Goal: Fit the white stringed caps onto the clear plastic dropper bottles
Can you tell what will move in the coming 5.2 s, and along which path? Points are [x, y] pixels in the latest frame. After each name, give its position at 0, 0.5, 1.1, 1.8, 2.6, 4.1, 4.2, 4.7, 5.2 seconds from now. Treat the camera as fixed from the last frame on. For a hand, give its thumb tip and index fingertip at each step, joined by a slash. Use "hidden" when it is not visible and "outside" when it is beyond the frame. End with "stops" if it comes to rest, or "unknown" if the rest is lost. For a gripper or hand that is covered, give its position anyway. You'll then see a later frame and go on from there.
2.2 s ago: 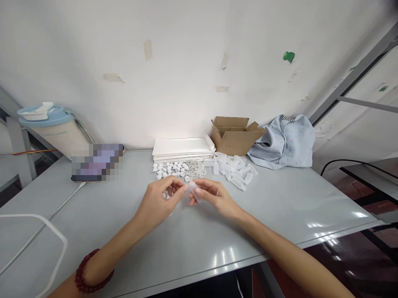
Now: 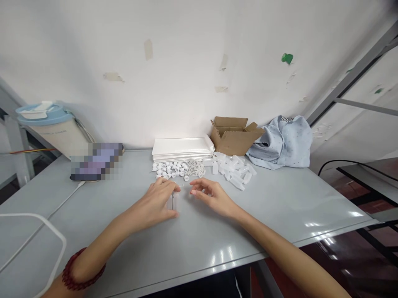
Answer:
white stringed cap: hidden hidden hidden hidden [201, 170] [188, 181] [189, 181] [190, 181] [193, 181]
left hand: [177, 212]/[180, 197] [174, 211]/[180, 196] [179, 180]/[181, 177] [183, 172]/[183, 176] [200, 170]/[201, 174] [186, 187]/[192, 185] [186, 187]/[192, 185] [187, 188]/[191, 188] [192, 193]/[195, 180]
right hand: [192, 192]/[189, 186] [194, 189]/[191, 184] [215, 169]/[210, 167] [219, 169]/[213, 167] [213, 173]/[213, 172] [194, 197]/[188, 179] [194, 197]/[188, 180] [194, 195]/[190, 184] [199, 192]/[191, 184]

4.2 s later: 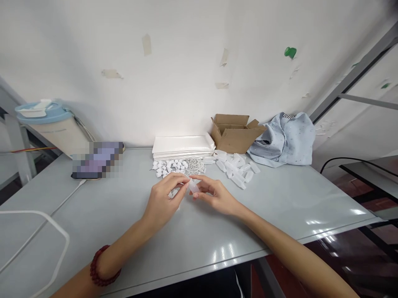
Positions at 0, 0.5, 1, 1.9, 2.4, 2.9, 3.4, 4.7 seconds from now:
clear plastic dropper bottle: [193, 187] [194, 187] [196, 189] [199, 193] [197, 194] [198, 195] [185, 196] [183, 201]
white stringed cap: [189, 179] [190, 179] [193, 179] [198, 184] [197, 184] [198, 185] [185, 187] [183, 191]
left hand: [186, 185]/[192, 184] [187, 186]/[191, 186] [192, 191]/[195, 178] [194, 197]/[202, 182] [193, 197]/[202, 185] [195, 201]/[200, 187] [186, 205]/[187, 190] [181, 209]/[188, 194]
right hand: [194, 195]/[188, 178] [194, 193]/[190, 182] [199, 190]/[191, 182] [200, 183]/[191, 184] [198, 184]/[190, 185] [199, 187]/[191, 185] [200, 181]/[198, 176] [201, 178]/[199, 177]

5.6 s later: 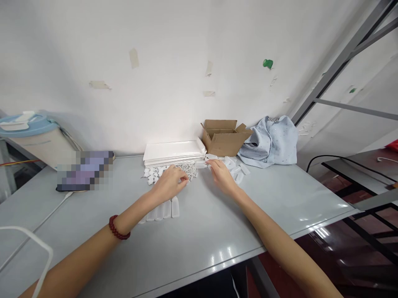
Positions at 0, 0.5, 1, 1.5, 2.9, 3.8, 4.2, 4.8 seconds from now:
clear plastic dropper bottle: hidden hidden hidden [185, 185] [182, 193] [183, 192] [185, 199] [183, 202]
white stringed cap: hidden [165, 174] [163, 179] [172, 188] [178, 190] [181, 187] [184, 188] [182, 193]
left hand: [188, 180]/[189, 185] [169, 173]/[168, 173] [165, 178]/[164, 179] [174, 189]/[172, 190] [182, 191]/[182, 191] [181, 195]/[181, 192] [188, 205]/[187, 186] [184, 209]/[185, 194]
right hand: [214, 169]/[205, 164] [210, 175]/[195, 166] [208, 172]/[199, 166] [190, 189]/[196, 186] [186, 197]/[181, 188] [186, 199]/[183, 190] [189, 196]/[181, 192] [186, 199]/[183, 198]

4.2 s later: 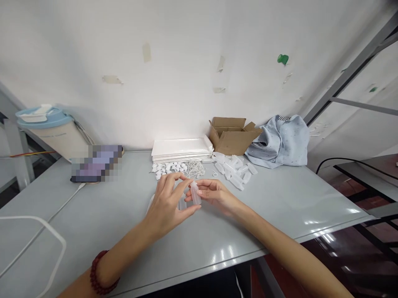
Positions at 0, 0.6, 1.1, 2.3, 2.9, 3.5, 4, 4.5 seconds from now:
clear plastic dropper bottle: [195, 195] [191, 199] [190, 200] [190, 201] [189, 202] hidden hidden [187, 202]
white stringed cap: [193, 184] [190, 189] [189, 190] [189, 192] [189, 192] hidden hidden [187, 191]
white stringed cap: hidden hidden hidden hidden hidden hidden [196, 185] [182, 186]
left hand: [195, 202]/[195, 182] [191, 205]/[192, 190] [191, 206]/[190, 194] [190, 208]/[190, 194] [189, 209]/[191, 195] [217, 174]/[215, 177] [194, 185]/[197, 188] [178, 188]/[182, 189]
right hand: [198, 192]/[190, 188] [194, 196]/[190, 195] [193, 198]/[190, 196] [196, 197]/[188, 194] [195, 200]/[188, 195] [224, 164]/[219, 163] [215, 162]/[208, 161] [212, 162]/[205, 158]

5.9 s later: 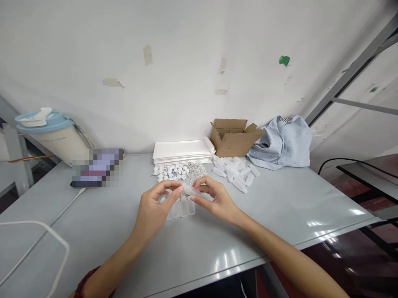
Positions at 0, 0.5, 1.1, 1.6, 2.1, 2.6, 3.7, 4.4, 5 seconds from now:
clear plastic dropper bottle: [190, 190] [192, 193] [191, 194] [195, 191] [194, 197] [197, 196] [202, 202] stops
white stringed cap: [183, 187] [186, 190] [186, 191] [191, 182] [192, 186] [194, 186] [199, 193] stops
left hand: [183, 187]/[181, 186] [187, 191]/[186, 191] [188, 193]/[185, 194] [191, 199]/[191, 185] [194, 202]/[195, 186] [196, 202]/[196, 186] [201, 212]/[201, 195] stops
right hand: [193, 197]/[195, 191] [192, 201]/[190, 188] [192, 202]/[185, 192] [197, 188]/[189, 183] [194, 192]/[188, 187] [193, 195]/[190, 185] [203, 201]/[202, 202] [201, 201]/[198, 199] [201, 201]/[198, 198]

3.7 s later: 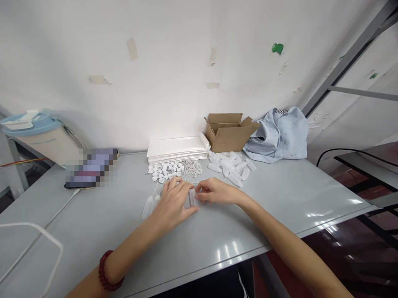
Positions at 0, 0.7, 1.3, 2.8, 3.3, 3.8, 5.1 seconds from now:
clear plastic dropper bottle: hidden hidden hidden hidden [200, 170] [194, 173] [190, 191]
white stringed cap: hidden hidden hidden [173, 175] [178, 180] [180, 181] [184, 188]
left hand: [196, 208]/[195, 192] [192, 206]/[193, 192] [193, 208]/[193, 193] [174, 176]/[175, 177] [178, 182]/[178, 184] [180, 183]/[180, 186] [185, 189]/[189, 189]
right hand: [197, 197]/[197, 198] [195, 197]/[193, 195] [195, 197]/[192, 195] [217, 172]/[208, 168] [206, 166]/[203, 163] [203, 171]/[202, 170] [192, 195]/[188, 187]

